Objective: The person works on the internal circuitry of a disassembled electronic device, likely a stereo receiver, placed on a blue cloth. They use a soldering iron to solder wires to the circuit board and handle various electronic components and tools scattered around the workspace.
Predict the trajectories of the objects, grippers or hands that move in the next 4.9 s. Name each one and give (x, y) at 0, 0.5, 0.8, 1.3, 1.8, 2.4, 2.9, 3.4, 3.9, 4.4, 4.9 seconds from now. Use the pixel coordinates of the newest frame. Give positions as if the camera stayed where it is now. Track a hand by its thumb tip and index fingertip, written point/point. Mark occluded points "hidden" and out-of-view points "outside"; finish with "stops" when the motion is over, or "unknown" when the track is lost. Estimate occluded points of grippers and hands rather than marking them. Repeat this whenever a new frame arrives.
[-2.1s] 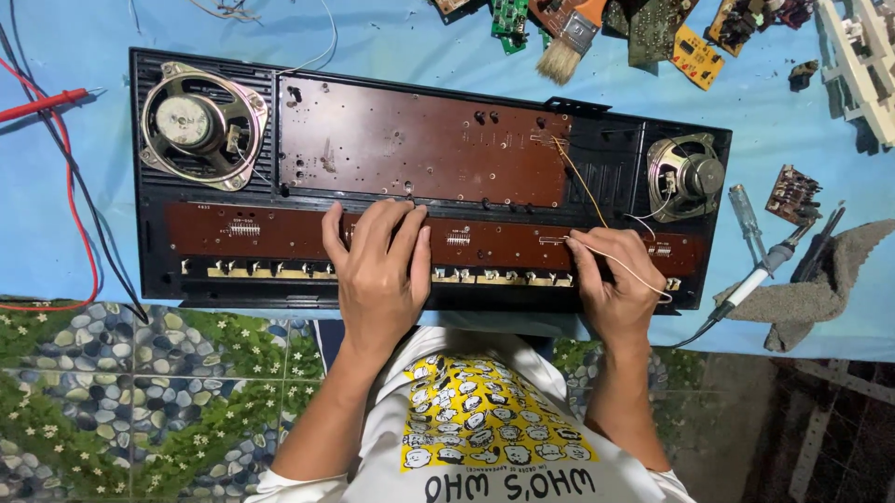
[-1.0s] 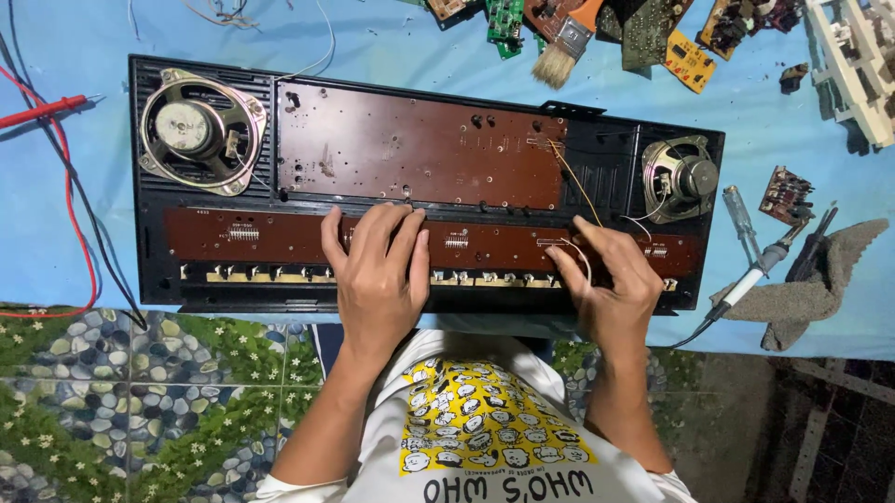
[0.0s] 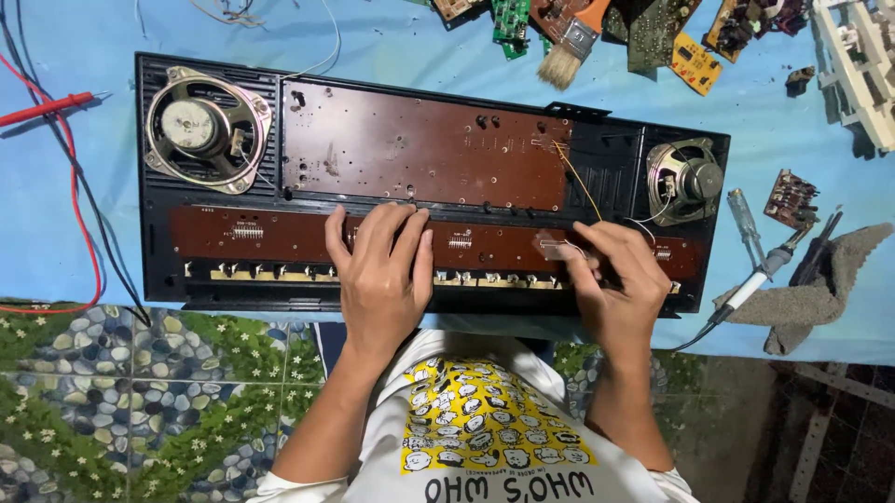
short white wire: (571, 249) (566, 197) (575, 181) (583, 177) (583, 174) (574, 168) (559, 200) (583, 180) (575, 167) (590, 184) (576, 179)
right hand: (566, 240)/(576, 228) (576, 209)/(580, 205) (581, 181)/(584, 185) (589, 173)/(588, 176) (586, 170)/(590, 174) (585, 171)/(584, 167) (570, 208)/(567, 199) (597, 180)/(596, 183) (584, 169)/(582, 171) (583, 173)/(582, 174) (580, 182)/(581, 184)

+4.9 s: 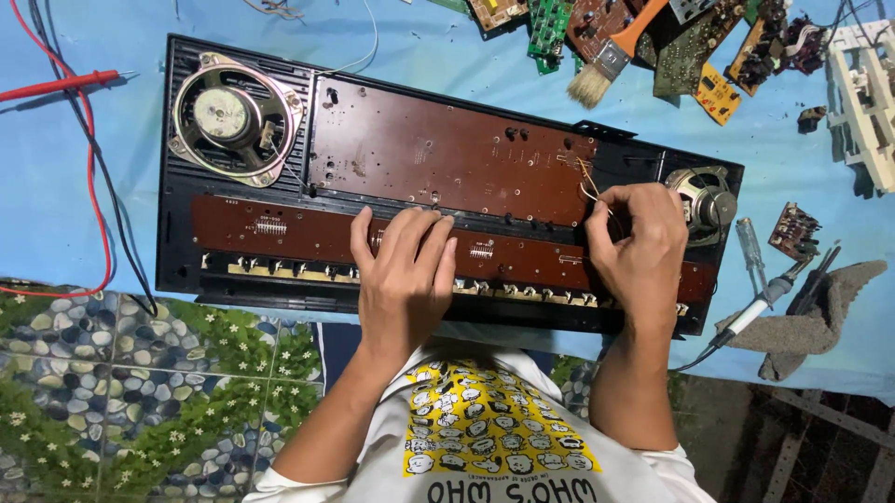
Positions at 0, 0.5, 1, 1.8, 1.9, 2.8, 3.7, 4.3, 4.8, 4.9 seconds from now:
short white wire: (598, 200) (580, 196) (572, 189) stops
right hand: (602, 203)/(603, 205) (593, 204)/(595, 208) (580, 197)/(580, 198) (600, 195)/(594, 191) (600, 193)/(596, 188) (601, 191)/(598, 189) (594, 186)/(597, 185) (593, 193)/(593, 194) stops

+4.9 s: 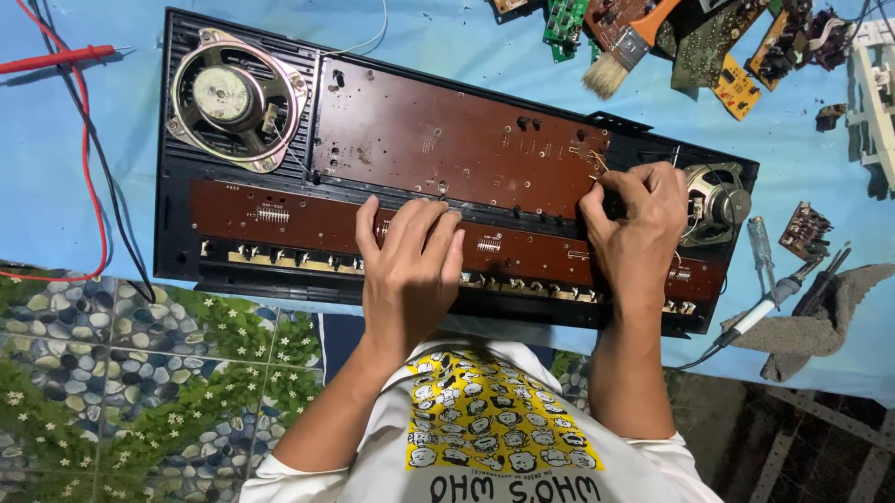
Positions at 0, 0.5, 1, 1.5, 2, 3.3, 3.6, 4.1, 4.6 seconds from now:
short white wire: (594, 177) (593, 173) (590, 180) (587, 189) (646, 229) stops
left hand: (458, 229)/(456, 213) (459, 230)/(454, 211) (456, 228)/(452, 210) (459, 227)/(453, 211) (463, 235)/(460, 217) (466, 233)/(465, 216) (465, 235)/(464, 218) (463, 230)/(463, 211) (362, 188)/(326, 147)
right hand: (602, 187)/(603, 186) (597, 184)/(596, 181) (591, 177)/(588, 177) (610, 187)/(610, 170) (639, 244)/(636, 234) (504, 285)/(579, 228) (504, 289)/(583, 235) (571, 290)/(659, 239) (666, 378)/(750, 357)

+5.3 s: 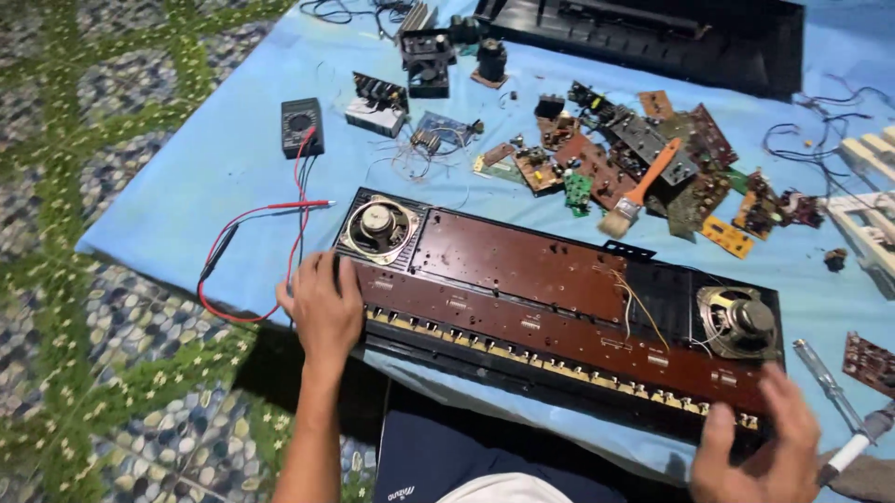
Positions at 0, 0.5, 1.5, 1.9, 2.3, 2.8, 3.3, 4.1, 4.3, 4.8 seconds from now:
short white wire: (468, 189) (468, 189) (458, 169) (473, 149) (494, 244) (575, 391) (612, 441) (591, 480) (547, 428) (544, 467)
left hand: (349, 264)/(336, 250) (335, 258)/(336, 254) (331, 258)/(334, 252) (336, 262)/(331, 247) (430, 273)/(408, 235) (549, 408)/(540, 415) (564, 462)/(554, 467) outside (548, 470)/(547, 469) (544, 496)/(549, 492)
right hand: (723, 416)/(768, 388) (491, 196)/(475, 181) (469, 189)/(463, 189) (483, 146)/(486, 145) (544, 197)/(535, 195) (590, 349)/(577, 335) (649, 390)/(639, 375) (793, 414)/(790, 408) (730, 433)/(727, 424) (568, 480)/(559, 477)

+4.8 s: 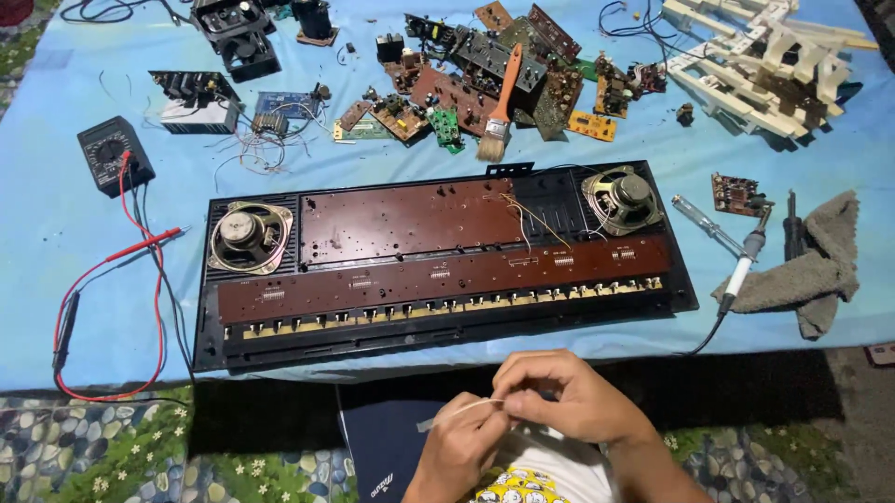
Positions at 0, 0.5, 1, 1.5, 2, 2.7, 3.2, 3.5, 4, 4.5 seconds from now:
short white wire: (482, 402) (511, 394) (576, 355) (503, 420) (488, 394) (474, 396) (481, 397) (498, 414) (541, 368) (517, 295)
left hand: (505, 430)/(507, 425) (497, 417)/(490, 419) (482, 427)/(480, 432) (522, 444)/(499, 394) (434, 436)/(451, 447) (395, 424)/(419, 442) (418, 426)/(436, 450) (442, 438)/(456, 464) (433, 429)/(456, 427) (472, 419)/(474, 406)
right hand: (511, 405)/(502, 406) (532, 376)/(524, 370) (598, 331)/(589, 325) (518, 390)/(514, 386) (536, 365)/(530, 362) (499, 391)/(489, 374) (493, 392)/(513, 365) (498, 396)/(487, 380) (522, 339)/(523, 334) (494, 277)/(495, 259)

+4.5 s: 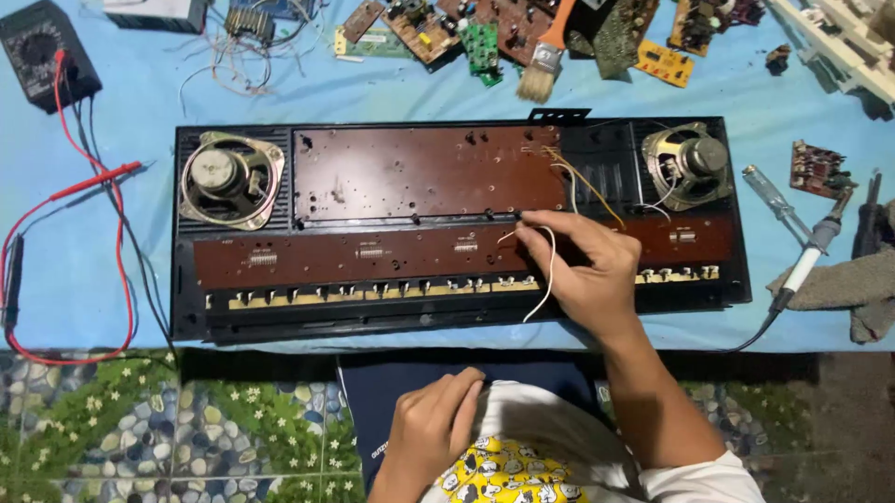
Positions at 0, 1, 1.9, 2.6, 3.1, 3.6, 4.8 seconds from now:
short white wire: (551, 263) (527, 262) (539, 264) (543, 274) (528, 256) (532, 261) (467, 290)
left hand: (473, 387)/(477, 375) (420, 359)/(420, 360) (418, 359)/(420, 366) (415, 359)/(418, 370) (389, 386)/(394, 386) (383, 313)/(375, 287) (398, 279)/(391, 241)
right hand: (525, 236)/(530, 214) (519, 232)/(516, 228) (523, 233)/(523, 228) (525, 248)/(522, 229) (512, 238)/(513, 216) (506, 231)/(503, 222) (477, 296)/(471, 300)

